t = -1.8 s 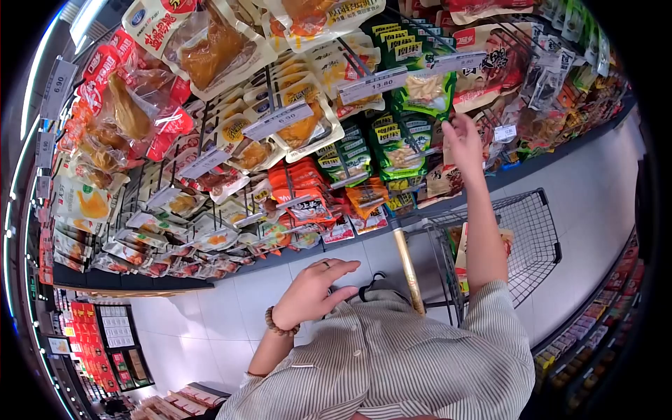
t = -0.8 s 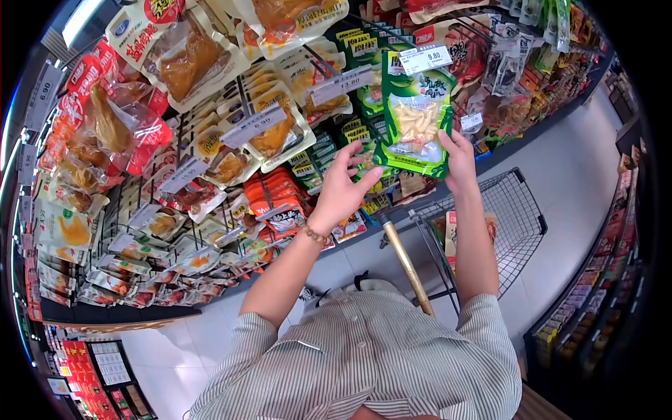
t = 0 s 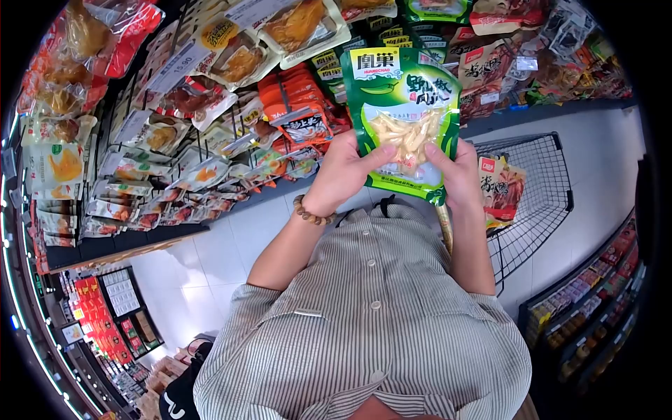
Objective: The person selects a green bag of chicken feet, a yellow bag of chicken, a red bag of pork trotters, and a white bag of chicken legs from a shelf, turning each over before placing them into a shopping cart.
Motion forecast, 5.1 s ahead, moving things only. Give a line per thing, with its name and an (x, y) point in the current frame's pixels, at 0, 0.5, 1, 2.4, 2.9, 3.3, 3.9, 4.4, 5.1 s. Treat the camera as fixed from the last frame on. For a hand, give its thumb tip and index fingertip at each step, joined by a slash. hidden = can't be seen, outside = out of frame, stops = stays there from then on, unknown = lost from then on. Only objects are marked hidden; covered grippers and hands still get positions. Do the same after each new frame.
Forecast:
green bag of chicken feet: (403, 125) (393, 134) (386, 134) (367, 136) (367, 138) (370, 137) (373, 143) (373, 148) (371, 149)
left hand: (393, 148)/(397, 137) (380, 159)/(383, 144) (368, 153)/(373, 145) (359, 182)/(356, 151) (354, 174)/(355, 151) (351, 165)/(353, 149) (354, 169)/(357, 158) (349, 163)/(356, 157) (348, 163)/(356, 154)
right hand: (427, 148)/(422, 137) (418, 155)/(413, 143) (411, 154)/(404, 142) (400, 173)/(392, 154) stops

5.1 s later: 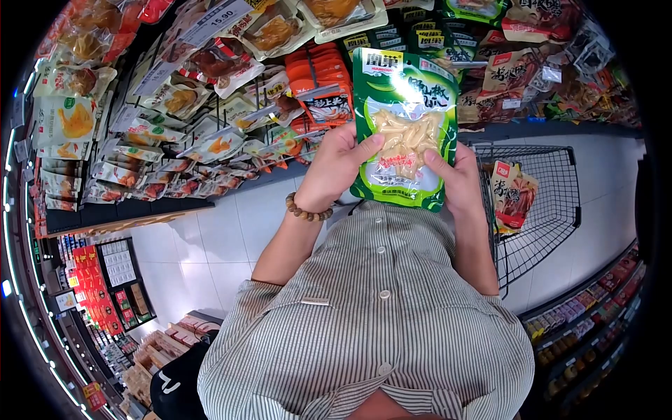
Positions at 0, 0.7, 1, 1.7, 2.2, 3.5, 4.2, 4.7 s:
green bag of chicken feet: (404, 129) (418, 117) (401, 109) (400, 120) (407, 124) (408, 127) (412, 128) (419, 122)
left hand: (382, 138)/(390, 132) (376, 129)/(360, 107) (425, 172)/(406, 120) (383, 143)/(387, 125) (396, 159)/(396, 132) (403, 162)/(399, 138) (405, 164)/(403, 137) (398, 151)/(368, 108)
right hand: (427, 154)/(421, 142) (433, 145)/(429, 134) (416, 155)/(419, 133) (430, 151)/(427, 127) (433, 153)/(430, 132) (429, 157)/(425, 136) (428, 159)/(422, 142) (428, 150)/(425, 133)

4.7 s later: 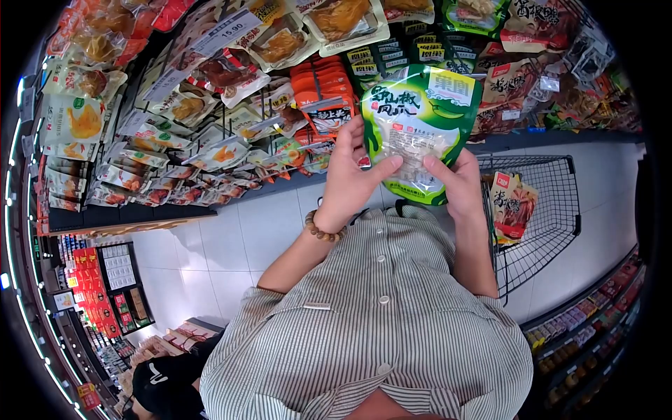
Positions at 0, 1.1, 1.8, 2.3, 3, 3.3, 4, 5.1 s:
green bag of chicken feet: (418, 133) (406, 146) (404, 151) (454, 175) (517, 203) (495, 224) (523, 216) (493, 224)
left hand: (398, 162)/(370, 120) (412, 163)/(410, 137) (395, 167)/(404, 146) (447, 189)/(461, 170) (525, 200)/(524, 198) (499, 214)/(498, 211) (536, 203)/(530, 202) (307, 69)/(296, 68)
right hand: (427, 161)/(424, 145) (430, 163)/(428, 146) (416, 167)/(418, 157) (462, 200)/(466, 190) (528, 214)/(524, 210) (501, 233)/(496, 231) (514, 233)/(508, 230) (451, 183)/(468, 172)

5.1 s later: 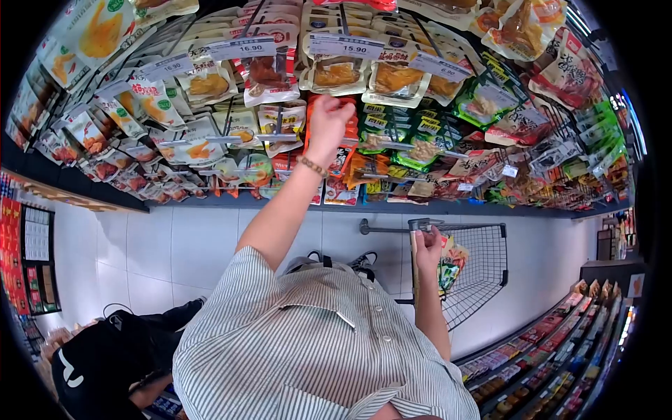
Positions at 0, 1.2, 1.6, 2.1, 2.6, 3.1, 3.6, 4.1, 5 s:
cream and yellow chicken leg bag: (338, 61) (328, 93) (319, 98) (325, 146) (341, 197) (336, 208) (335, 214) (332, 212) (329, 223)
left hand: (350, 105)/(332, 98) (296, 97)/(307, 97) (281, 91)/(297, 89) (292, 146)/(305, 145) (327, 230)/(325, 208) (307, 213)/(325, 212) (299, 217)/(321, 218) (296, 219)/(313, 219) (300, 232)/(298, 229)
right hand: (419, 234)/(431, 227) (407, 241)/(423, 232) (405, 242)/(420, 232) (402, 240)/(413, 230) (360, 230)/(357, 215) (350, 245)/(348, 230) (352, 245)/(347, 230) (350, 247)/(346, 233) (353, 256)/(350, 240)

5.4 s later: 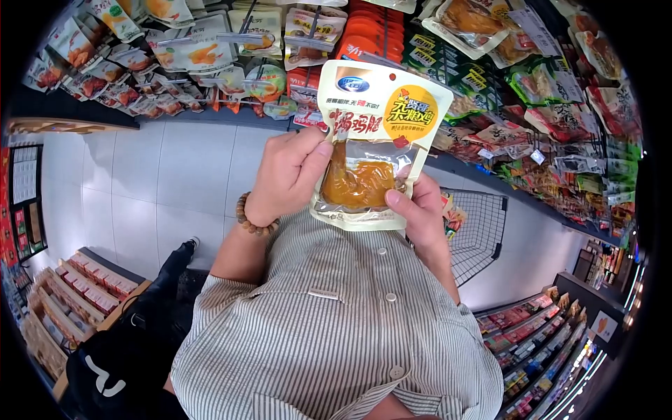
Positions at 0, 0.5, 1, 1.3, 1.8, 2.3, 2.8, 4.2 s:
cream and yellow chicken leg bag: (372, 147) (362, 141) (365, 137) (377, 136) (367, 140) (357, 136) (369, 127) (357, 112)
left hand: (331, 149)/(320, 157) (310, 141)/(309, 155) (307, 136)/(316, 147) (324, 136)/(323, 145) (316, 132)/(315, 134) (302, 129)/(302, 132) (335, 182)/(336, 145) (332, 156)/(340, 127)
right hand: (388, 197)/(386, 176) (381, 191)/(380, 173) (386, 184)/(384, 165) (389, 185)/(391, 168) (384, 191)/(386, 172) (378, 186)/(380, 167) (388, 177)/(386, 159) (426, 159)/(391, 142)

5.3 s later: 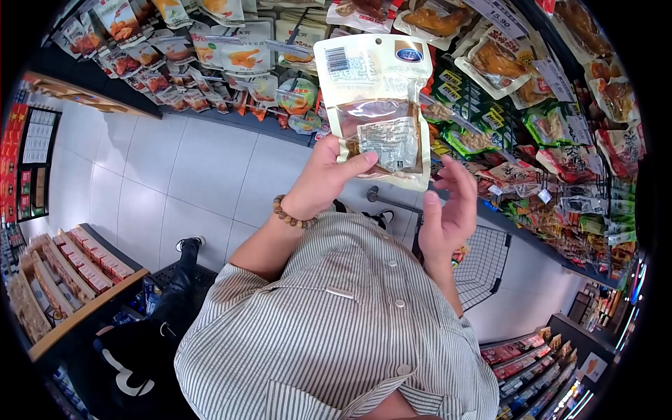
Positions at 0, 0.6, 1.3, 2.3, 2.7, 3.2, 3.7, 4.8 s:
cream and yellow chicken leg bag: (378, 111) (386, 128) (391, 128) (395, 134) (396, 134) (395, 132) (391, 128) (430, 126)
left hand: (373, 155)/(378, 130) (361, 146)/(379, 148) (359, 140)/(380, 149) (359, 143)/(382, 152) (361, 141)/(385, 150) (359, 141)/(384, 149) (358, 139)/(383, 152) (394, 191)/(393, 144)
right hand: (427, 193)/(451, 164) (416, 180)/(415, 161) (430, 175)/(430, 180) (413, 183)/(416, 160) (414, 183)/(416, 162) (412, 183)/(416, 162) (414, 177)/(421, 155) (422, 168)/(428, 147)

